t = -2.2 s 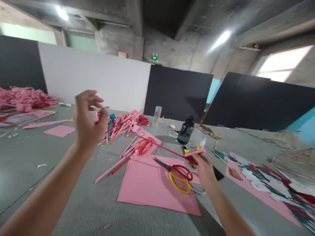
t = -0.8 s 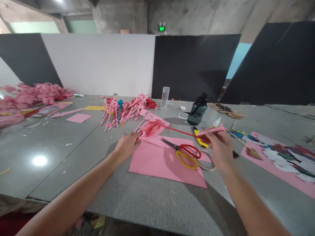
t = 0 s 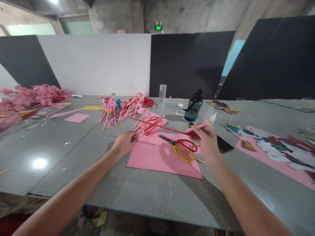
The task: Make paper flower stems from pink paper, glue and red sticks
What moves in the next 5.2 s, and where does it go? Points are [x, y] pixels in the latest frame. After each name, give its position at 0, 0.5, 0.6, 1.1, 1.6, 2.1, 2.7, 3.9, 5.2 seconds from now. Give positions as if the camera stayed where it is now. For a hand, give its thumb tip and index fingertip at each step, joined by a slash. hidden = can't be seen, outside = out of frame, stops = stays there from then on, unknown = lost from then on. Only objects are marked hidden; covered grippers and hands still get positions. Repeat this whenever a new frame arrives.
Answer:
thin red stick: [162, 127] [158, 134] [160, 136] [160, 135] [163, 132] [162, 134] [163, 134] [186, 133] [185, 138]
short rolled pink paper tube: [198, 127] [196, 127] [192, 128] [192, 128] [200, 128] [199, 129] [187, 131] [165, 142] [167, 144]
left hand: [136, 137]/[137, 137] [133, 131]/[127, 117] [135, 135]/[137, 124] [137, 137]/[141, 136] [136, 137]/[139, 136] [137, 137]/[139, 137] [140, 139]/[142, 138] [153, 149]/[152, 154] [152, 151]/[153, 152]
right hand: [192, 126]/[193, 129] [190, 127]/[191, 130] [188, 128]/[189, 131] [188, 128]/[189, 130] [196, 125]/[197, 129] [194, 127]/[195, 128] [183, 131]/[184, 131] [161, 144]/[160, 143] [160, 146]/[159, 145]

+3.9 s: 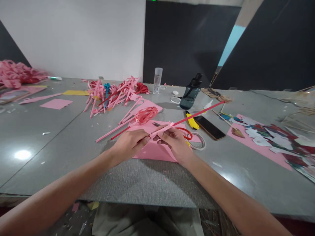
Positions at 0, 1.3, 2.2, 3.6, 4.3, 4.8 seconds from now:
thin red stick: [186, 119] [185, 126] [171, 125] [146, 119] [147, 122] [147, 122]
short rolled pink paper tube: [162, 130] [164, 132] [178, 119] [184, 114] [150, 140] [140, 131]
left hand: [148, 137]/[147, 143] [147, 139]/[148, 141] [147, 146]/[141, 152] [127, 127]/[127, 130] [148, 141]/[150, 137] [143, 132]/[144, 131]
right hand: [157, 132]/[156, 131] [156, 135]/[155, 133] [175, 121]/[175, 120] [187, 113]/[190, 118] [152, 140]/[152, 138] [177, 120]/[178, 117]

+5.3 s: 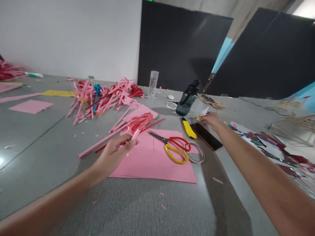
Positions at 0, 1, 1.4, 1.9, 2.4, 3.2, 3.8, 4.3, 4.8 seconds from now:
short rolled pink paper tube: [133, 141] [148, 148] hidden hidden hidden hidden hidden hidden hidden
small white glue bottle with yellow label: [193, 127] [163, 144] [168, 152] [164, 158] [166, 150] [160, 158] [160, 158] [163, 159] [161, 163]
white glue nozzle cap: [196, 122] [159, 139] [159, 147] [160, 156] [161, 147] [156, 155] [153, 153] [156, 155] [154, 161]
left hand: [135, 140]/[138, 145] [146, 146]/[148, 131] [157, 147]/[154, 150] [158, 162]/[145, 156] [158, 150]/[156, 143] [155, 161]/[158, 155] [150, 160]/[158, 157] [156, 166]/[160, 157] [157, 175]/[154, 160]

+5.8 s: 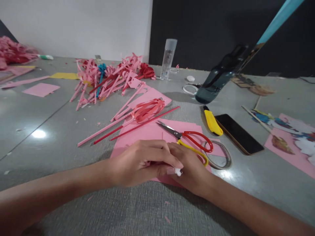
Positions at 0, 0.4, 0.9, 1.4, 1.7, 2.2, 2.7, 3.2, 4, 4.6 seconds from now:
small white glue bottle with yellow label: [174, 164] [175, 166] [177, 170] [174, 149] [171, 149] [169, 159] [168, 166] [172, 167] [173, 169] [173, 166]
white glue nozzle cap: [178, 171] [177, 171] [171, 158] [172, 141] [164, 138] [160, 155] stops
left hand: [174, 171]/[184, 172] [174, 171]/[183, 170] [174, 151]/[195, 163] [175, 123]/[175, 137] [164, 125]/[165, 135] [161, 170]/[169, 156] [153, 163]/[161, 158] [152, 163]/[159, 157] [152, 157]/[156, 154] [152, 163]/[161, 157]
right hand: [162, 165]/[160, 162] [162, 166]/[159, 163] [162, 196]/[171, 190] [153, 158]/[158, 139] [156, 157]/[160, 150] [163, 167]/[168, 167] [159, 163]/[163, 173] [163, 157]/[171, 174] stops

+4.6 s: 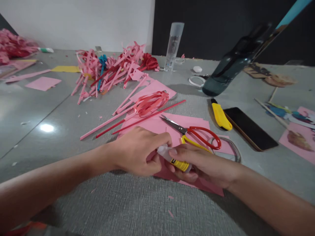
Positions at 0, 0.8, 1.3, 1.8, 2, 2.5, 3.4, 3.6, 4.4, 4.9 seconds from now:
small white glue bottle with yellow label: [177, 161] [176, 166] [168, 168] [169, 173] [168, 172] [174, 155] [167, 169] [166, 173] [178, 183] [169, 167]
white glue nozzle cap: [162, 151] [159, 153] [153, 163] [154, 166] [155, 163] [163, 148] [155, 164] [154, 168] hidden hidden
left hand: [155, 158]/[165, 152] [165, 163]/[165, 154] [154, 174]/[155, 165] [152, 175]/[156, 164] [151, 165]/[155, 163] [157, 152]/[162, 146] [164, 179]/[159, 164] [161, 178]/[157, 169] [169, 154]/[160, 158] [150, 146]/[150, 151]
right hand: [169, 150]/[175, 171] [165, 165]/[170, 169] [158, 183]/[159, 179] [159, 188]/[163, 186] [158, 181]/[165, 186] [165, 163]/[174, 166] [160, 168]/[167, 165] [163, 168]/[167, 170] [164, 167]/[174, 187] [152, 169]/[159, 170]

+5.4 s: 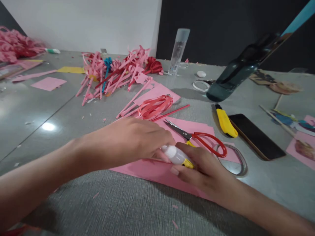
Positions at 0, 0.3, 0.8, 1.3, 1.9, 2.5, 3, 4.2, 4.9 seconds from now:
small white glue bottle with yellow label: [182, 159] [181, 157] [183, 158] [191, 166] [183, 155] [184, 154] [185, 154] [189, 161] [186, 158]
white glue nozzle cap: [170, 151] [168, 147] [171, 150] [177, 154] [162, 136] [164, 130] [167, 135] [164, 135] [157, 138]
left hand: [166, 151]/[167, 149] [173, 148]/[167, 142] [176, 158]/[179, 149] [178, 171]/[194, 153] [168, 131]/[152, 143] [164, 126]/[167, 128] [166, 138]/[168, 132] [164, 143]/[166, 133] [157, 141]/[160, 135]
right hand: [169, 167]/[172, 165] [168, 163]/[175, 161] [170, 167]/[171, 161] [174, 171]/[179, 167] [171, 160]/[179, 160] [171, 158]/[178, 156] [172, 158]/[176, 154] [179, 163]/[173, 150] [178, 161]/[173, 150]

